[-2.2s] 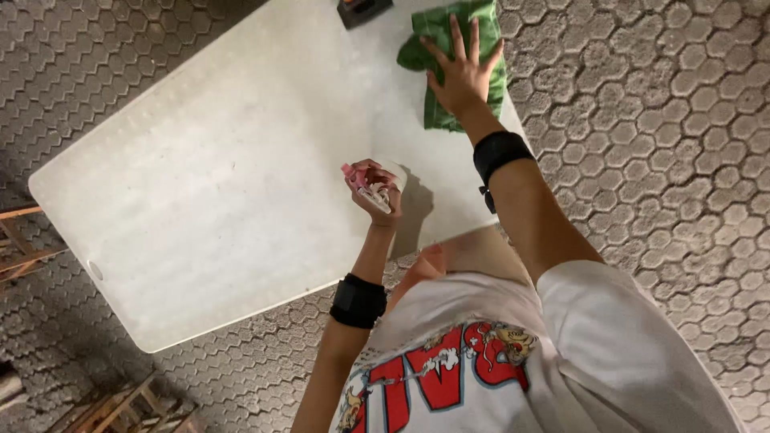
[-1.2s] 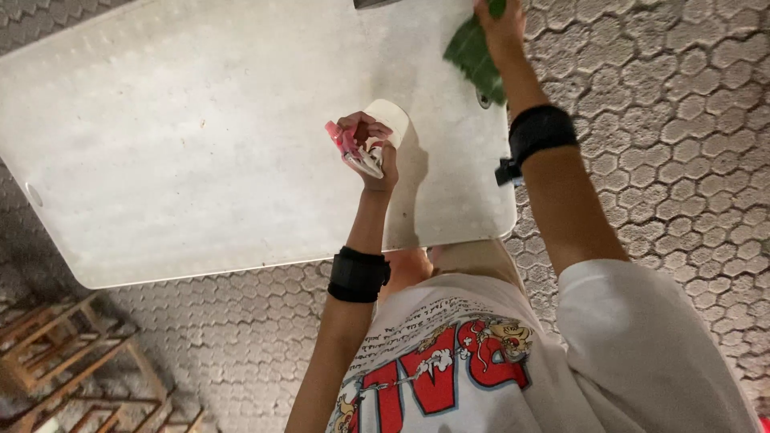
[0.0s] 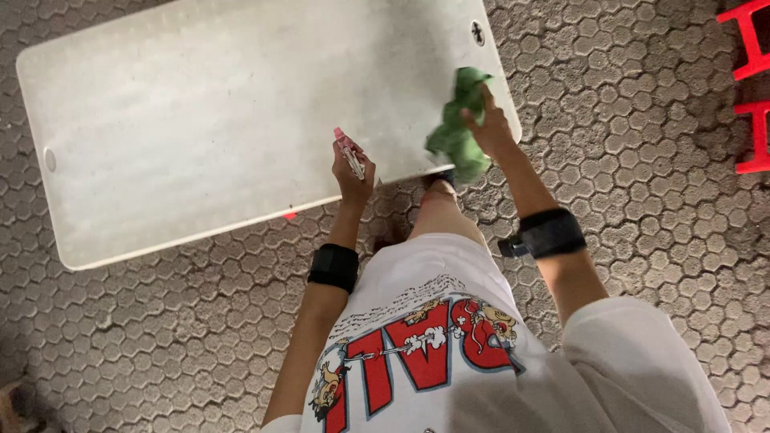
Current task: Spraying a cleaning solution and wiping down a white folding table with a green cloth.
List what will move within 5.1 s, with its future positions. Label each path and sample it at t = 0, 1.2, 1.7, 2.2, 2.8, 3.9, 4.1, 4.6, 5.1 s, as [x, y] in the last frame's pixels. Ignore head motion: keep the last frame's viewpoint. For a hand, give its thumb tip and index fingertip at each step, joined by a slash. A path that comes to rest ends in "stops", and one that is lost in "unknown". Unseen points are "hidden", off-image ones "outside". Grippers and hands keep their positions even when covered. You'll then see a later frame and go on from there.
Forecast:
green cloth: [462, 123] [346, 107] [362, 101] [380, 130] [388, 132] [337, 79] [340, 67] [367, 115] [372, 120]
white spray bottle with pink nozzle: [353, 159] [327, 160] [329, 168] [313, 172] [328, 214] [286, 151] [281, 140] [296, 151] [316, 216]
left hand: [365, 154]/[357, 143] [338, 151]/[319, 145] [338, 158]/[323, 151] [326, 170]/[314, 155] [335, 195]/[334, 196] [292, 149]/[279, 140] [286, 140]/[277, 129] [302, 144]/[298, 136] [321, 190]/[320, 188]
right hand: [462, 116]/[486, 85] [330, 104]/[348, 89] [351, 135]/[352, 90] [369, 175]/[368, 125] [368, 174]/[377, 129] [313, 67]/[336, 62] [322, 69]/[341, 52] [365, 158]/[351, 111] [354, 165]/[358, 121]

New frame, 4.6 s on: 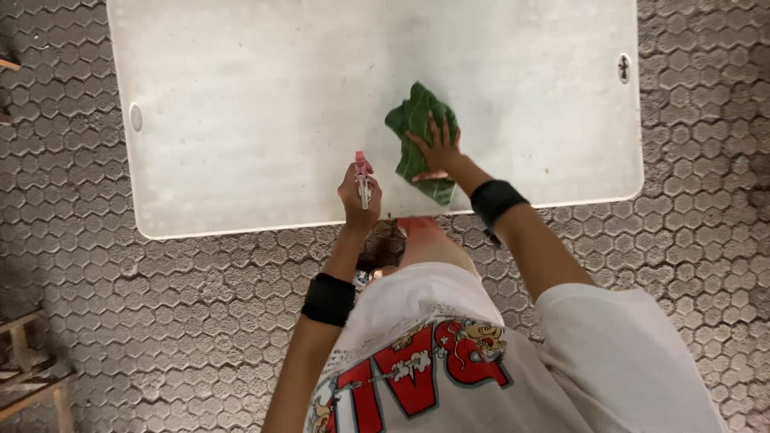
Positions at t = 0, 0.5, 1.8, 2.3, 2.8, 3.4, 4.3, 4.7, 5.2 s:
green cloth: [423, 138] [426, 145] [419, 67] [432, 86] [430, 160] [417, 157] [397, 43] [384, 25] [377, 137]
white spray bottle with pink nozzle: [363, 183] [358, 236] [351, 144] [354, 163] [343, 191] [322, 239] [301, 141] [297, 115] [281, 115]
left hand: [370, 177]/[369, 169] [369, 213]/[368, 209] [358, 146]/[357, 131] [362, 168]/[354, 147] [351, 190]/[349, 180] [331, 227]/[331, 223] [307, 145]/[298, 129] [304, 108]/[293, 101] [294, 109]/[287, 97]
right hand: [412, 182]/[407, 129] [399, 185]/[412, 141] [403, 47]/[419, 49] [414, 92]/[421, 62] [409, 170]/[417, 140] [391, 172]/[406, 142] [372, 49]/[386, 21] [367, 30]/outside [358, 149]/[354, 118]

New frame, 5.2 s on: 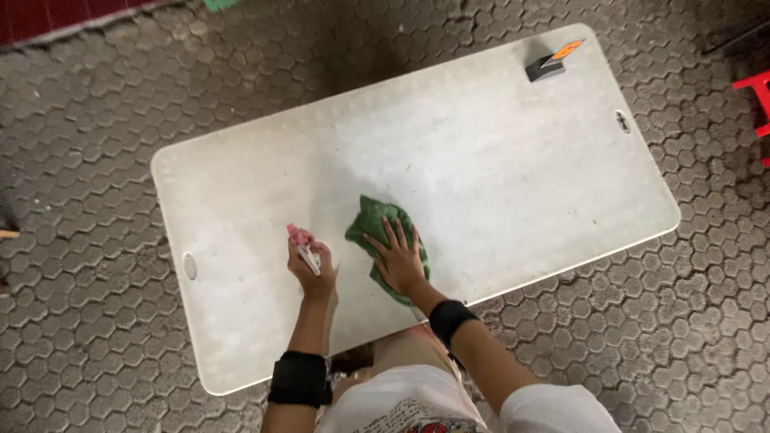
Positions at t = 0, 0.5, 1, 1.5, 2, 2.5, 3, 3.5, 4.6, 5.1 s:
green cloth: [387, 243] [398, 253] [399, 250] [392, 205] [362, 134] [365, 204] [362, 252] [347, 254] hidden [340, 212]
white spray bottle with pink nozzle: [307, 251] [300, 300] [314, 320] [315, 289] [322, 261] [330, 268] [300, 319] [293, 358] [287, 296] [286, 290]
left hand: [317, 244]/[309, 234] [309, 295]/[306, 285] [323, 313]/[323, 308] [317, 280]/[316, 265] [329, 264]/[320, 247] [336, 263]/[327, 250] [306, 315]/[301, 304] [299, 341]/[296, 332] [295, 293]/[286, 282] [295, 288]/[282, 272]
right hand: [373, 257]/[365, 231] [385, 273]/[382, 244] [383, 259]/[383, 230] [373, 204]/[384, 178] [342, 131]/[345, 106] [352, 223]/[345, 197] [347, 273]/[346, 245] [329, 279]/[334, 248] unknown

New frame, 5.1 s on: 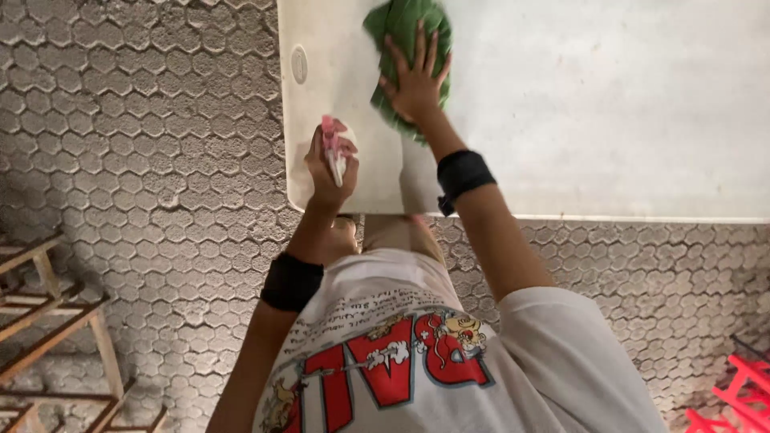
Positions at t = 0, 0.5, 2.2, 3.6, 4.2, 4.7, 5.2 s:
green cloth: [409, 63] [389, 116] hidden [357, 124] outside [394, 57] [401, 121]
white spray bottle with pink nozzle: [336, 149] [308, 179] [360, 149] [284, 158] [333, 151] [339, 129] [309, 156]
left hand: [345, 150]/[338, 127] [317, 175]/[316, 160] [382, 164]/[374, 133] [293, 153]/[288, 139] [344, 156]/[338, 141] [354, 132]/[345, 117] [330, 155]/[320, 144]
right hand: [379, 75]/[389, 33] [361, 142]/[372, 110] unknown

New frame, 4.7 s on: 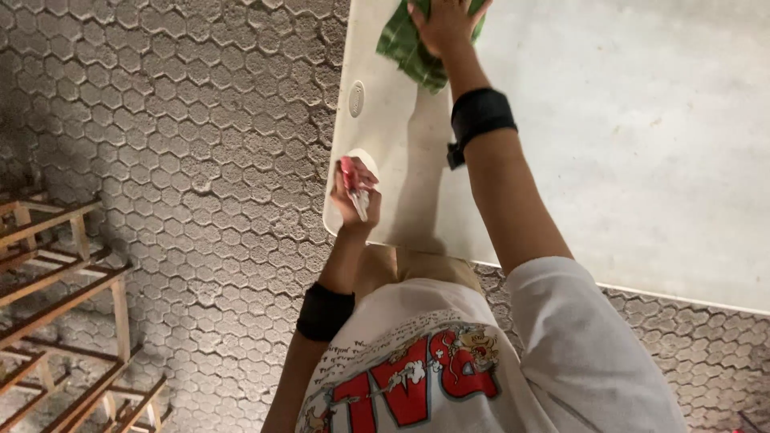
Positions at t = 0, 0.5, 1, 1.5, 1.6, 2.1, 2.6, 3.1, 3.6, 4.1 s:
green cloth: [420, 114] [419, 171] [428, 165] [414, 166] [415, 157] [451, 64] outside [433, 157] [421, 174] [414, 169]
white spray bottle with pink nozzle: [357, 180] [326, 200] [329, 205] [323, 196] [324, 197] [350, 194] [352, 163] [294, 162] [280, 189] [274, 200]
left hand: [370, 185]/[364, 172] [345, 202]/[338, 192] [335, 196]/[336, 191] [314, 177]/[324, 177] [311, 176]/[321, 178] [358, 192]/[358, 175] [360, 166]/[359, 152] [316, 163]/[306, 146] [297, 189]/[288, 179] [293, 198]/[281, 183]

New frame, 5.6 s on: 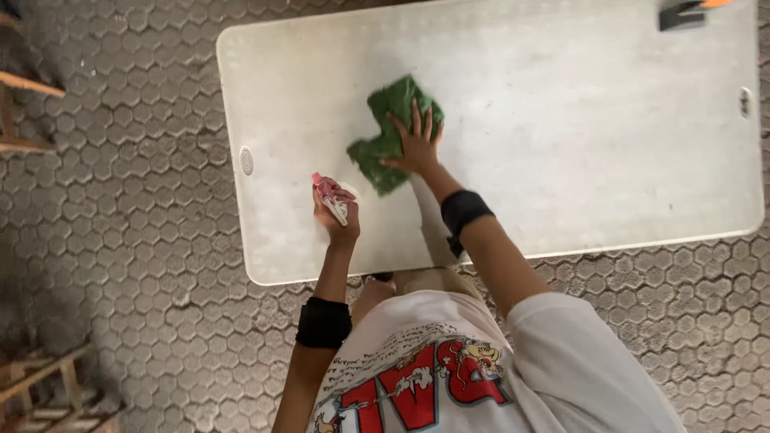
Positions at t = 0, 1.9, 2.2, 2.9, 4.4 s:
green cloth: [396, 132] hidden [392, 95] [444, 156] hidden
white spray bottle with pink nozzle: [334, 201] [349, 149] [342, 147] [343, 177] [322, 172]
left hand: [332, 187]/[332, 181] [355, 139]/[346, 132] [333, 140]/[338, 132] [358, 172]/[349, 160] [327, 165]/[316, 155]

